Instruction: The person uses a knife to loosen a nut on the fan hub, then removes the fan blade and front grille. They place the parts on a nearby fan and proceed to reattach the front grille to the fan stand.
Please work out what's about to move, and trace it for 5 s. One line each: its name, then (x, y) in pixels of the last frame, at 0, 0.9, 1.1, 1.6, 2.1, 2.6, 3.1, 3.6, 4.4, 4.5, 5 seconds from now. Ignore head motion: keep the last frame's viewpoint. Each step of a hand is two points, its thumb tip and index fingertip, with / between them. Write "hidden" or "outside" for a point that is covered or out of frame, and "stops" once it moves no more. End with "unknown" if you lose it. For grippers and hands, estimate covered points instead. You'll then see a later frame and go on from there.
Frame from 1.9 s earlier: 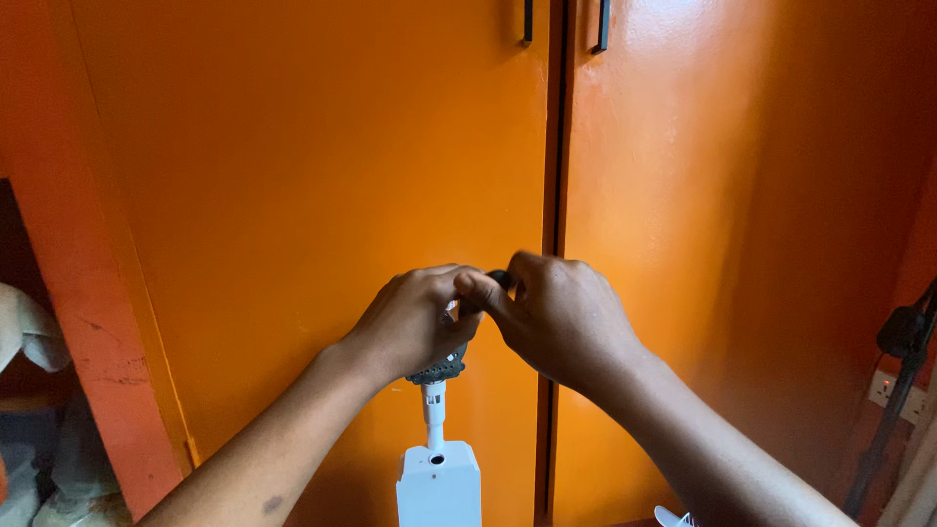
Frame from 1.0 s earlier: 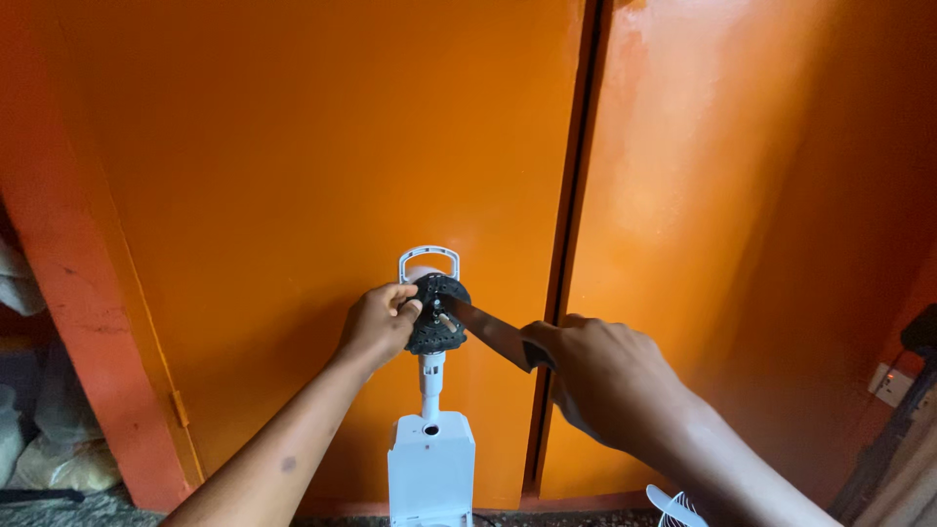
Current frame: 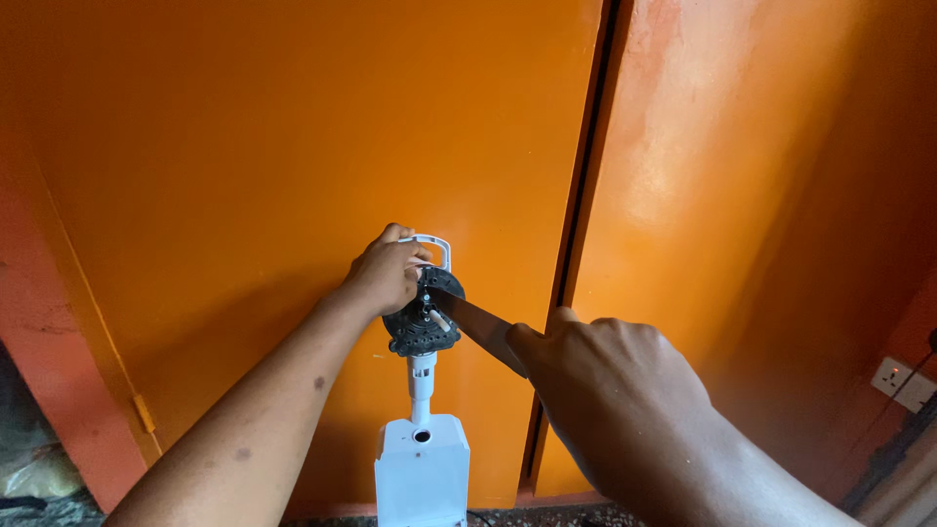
kitchen knife with black handle: (501, 340) (495, 324) (488, 328) (480, 348) (529, 317) (507, 305) (499, 306) (500, 297) (502, 296) (505, 293) (488, 272)
white fan stand with black motor hub: (422, 370) (416, 355) (415, 353) (421, 366) (431, 366) (432, 359) (436, 360) (430, 360) (438, 369) (442, 363) (449, 356)
left hand: (411, 271)/(426, 257) (403, 250)/(420, 243) (401, 250)/(419, 242) (409, 265)/(410, 257) (420, 266)/(420, 264) (440, 290)/(443, 265) (458, 285)/(459, 283) (445, 287)/(457, 280) (473, 303)/(477, 281) (468, 305)/(474, 282) (486, 295)/(473, 252)
right hand: (583, 393)/(546, 354) (532, 372)/(534, 355) (539, 388)/(531, 353) (523, 401)/(526, 373) (553, 327)/(547, 357) (530, 304)/(508, 326) (528, 311)/(578, 355) (568, 344)/(552, 331) (548, 303)/(563, 313) (527, 330)/(549, 290) (541, 310)/(540, 309)

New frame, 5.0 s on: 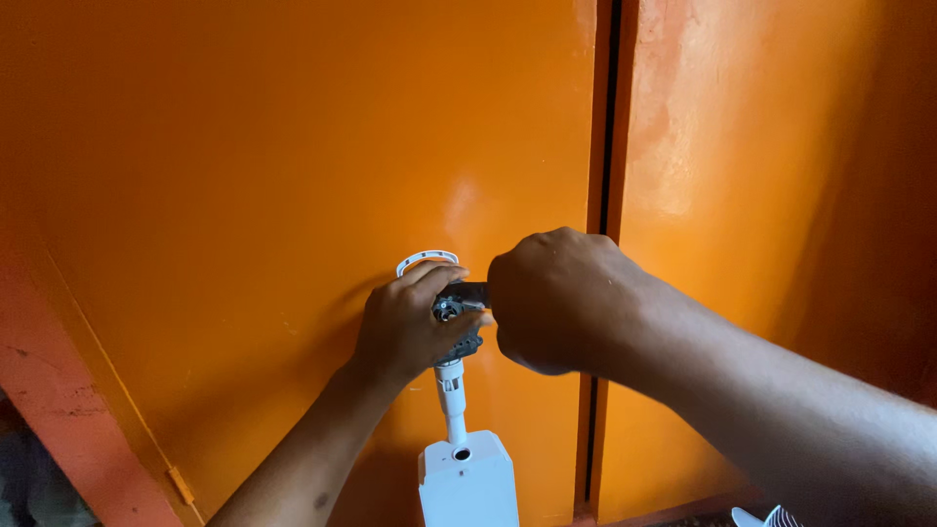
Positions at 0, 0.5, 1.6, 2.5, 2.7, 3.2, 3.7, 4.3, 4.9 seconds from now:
kitchen knife with black handle: (474, 294) (457, 294) hidden (452, 293) (449, 294) (441, 297) (433, 301) (467, 293) (477, 291)
left hand: (481, 315)/(460, 273) (476, 311)/(468, 284) (453, 298)/(457, 303) (430, 351)/(413, 285) (428, 349)/(415, 290) (425, 341)/(419, 297) (423, 344)/(418, 298) (417, 338)/(416, 297) (422, 345)/(425, 295)
right hand: (535, 326)/(535, 325) (525, 316)/(525, 331) (490, 316)/(468, 290) (495, 310)/(488, 292) (491, 320)/(493, 304) (478, 315)/(494, 296) (479, 281)/(503, 275) (456, 291)/(507, 243) (536, 276)/(541, 269)

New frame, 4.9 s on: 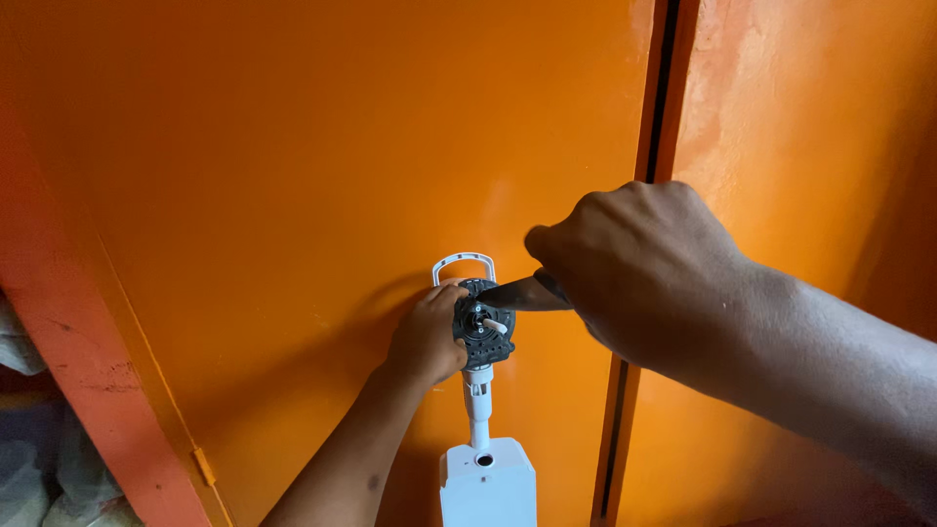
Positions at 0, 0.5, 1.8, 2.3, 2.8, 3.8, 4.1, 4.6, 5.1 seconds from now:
kitchen knife with black handle: (530, 294) (534, 299) (535, 305) (527, 326) (540, 255) (472, 275) (516, 258) (495, 300) (538, 337)
white fan stand with black motor hub: (479, 389) (475, 389) (478, 391) (462, 390) (478, 412) (473, 421) (469, 421) (469, 415) (465, 405)
left hand: (456, 346)/(462, 296) (452, 353)/(459, 295) (445, 326)/(457, 290) (444, 332)/(448, 291) (453, 336)/(462, 306) (442, 268)/(456, 300) (456, 317)/(467, 302) (455, 324)/(467, 304) (450, 317)/(457, 291)
right hand: (591, 284)/(598, 277) (602, 297)/(613, 298) (582, 315)/(589, 313) (602, 387)/(612, 373) (572, 295)/(608, 293) (490, 333)/(502, 327) (514, 324)/(530, 329) (509, 362)/(527, 341) (587, 387)/(576, 353)

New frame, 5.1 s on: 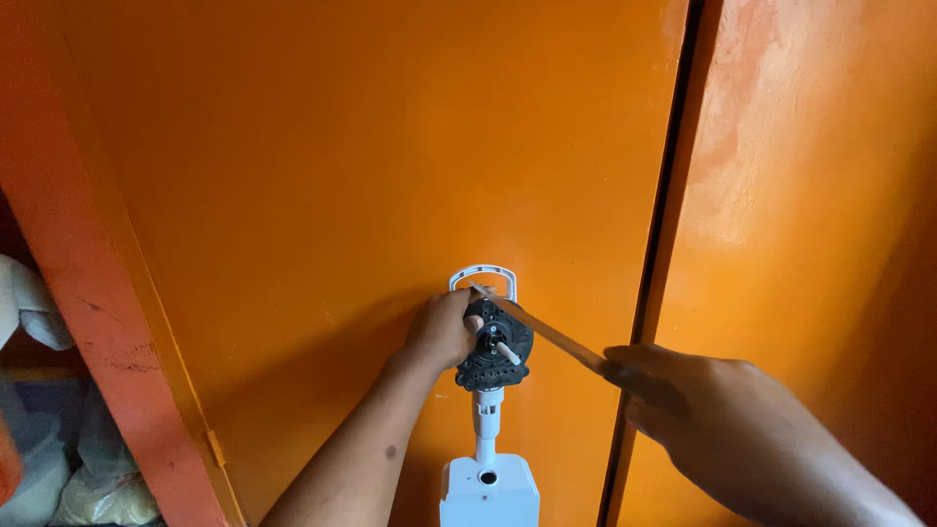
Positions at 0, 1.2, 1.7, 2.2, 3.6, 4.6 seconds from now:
kitchen knife with black handle: (574, 348) (586, 370) (586, 368) (583, 367) (558, 331) (555, 328)
right hand: (626, 406)/(614, 367) (660, 429)/(639, 386) (665, 424)/(635, 378) (674, 412)/(631, 371) (648, 366)/(626, 343) (604, 362)/(621, 359)

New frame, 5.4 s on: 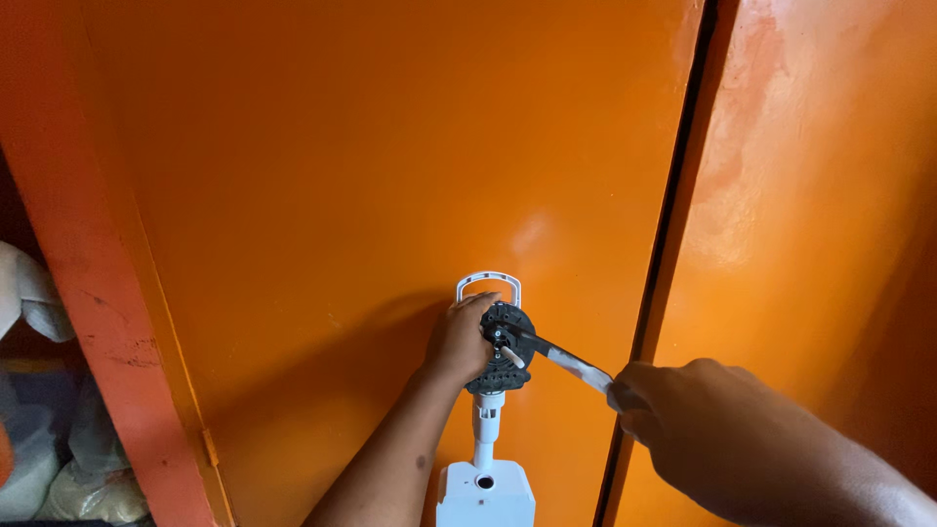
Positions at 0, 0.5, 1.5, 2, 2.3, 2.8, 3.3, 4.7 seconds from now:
kitchen knife with black handle: (589, 375) (655, 321) (521, 259) (572, 276) (568, 279) (545, 296) (524, 293) (515, 277)
white fan stand with black motor hub: (488, 413) (502, 434) (502, 436) (501, 430) (499, 435) (501, 427) (501, 434) (497, 425)
left hand: (483, 334)/(497, 293) (485, 352)/(501, 312) (496, 347)/(502, 315) (473, 361)/(506, 311) (482, 348)/(483, 287) (509, 392)/(493, 342) (536, 374)/(524, 386) (520, 313)/(496, 296)
right hand: (634, 424)/(636, 417) (729, 372)/(715, 358) (502, 316)/(532, 331) (526, 330)/(538, 340) (530, 345)/(537, 341) (535, 358)/(546, 359) (531, 339)/(536, 334) (507, 377)/(531, 360)

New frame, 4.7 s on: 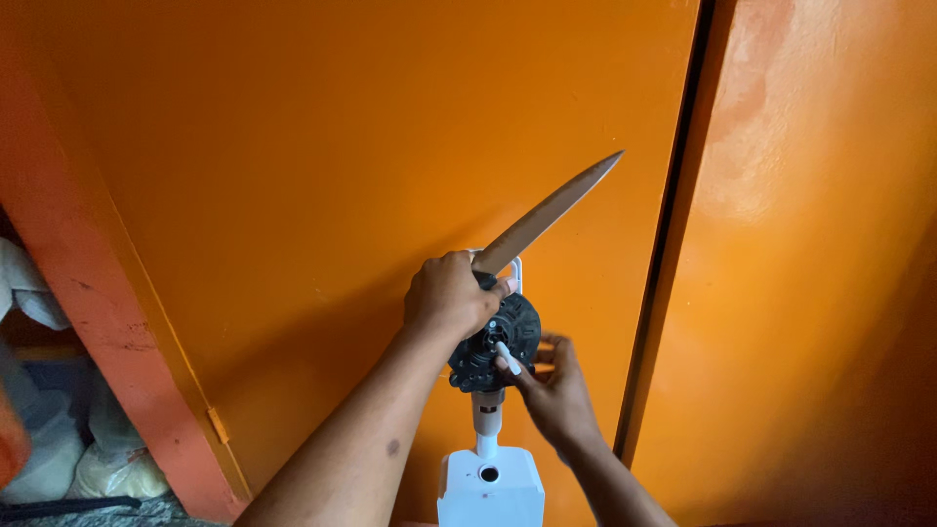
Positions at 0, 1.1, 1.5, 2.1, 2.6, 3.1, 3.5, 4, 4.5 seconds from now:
white fan stand with black motor hub: (488, 410) (489, 407) (491, 409) (489, 391) (483, 406) stops
right hand: (500, 356)/(528, 336) (508, 367)/(514, 397) (482, 378)/(516, 376) (447, 415)/(461, 336) (477, 422)/(496, 334) (508, 449)/(490, 365) (526, 348)/(502, 324) (521, 377)/(506, 322) (548, 374)/(516, 310)

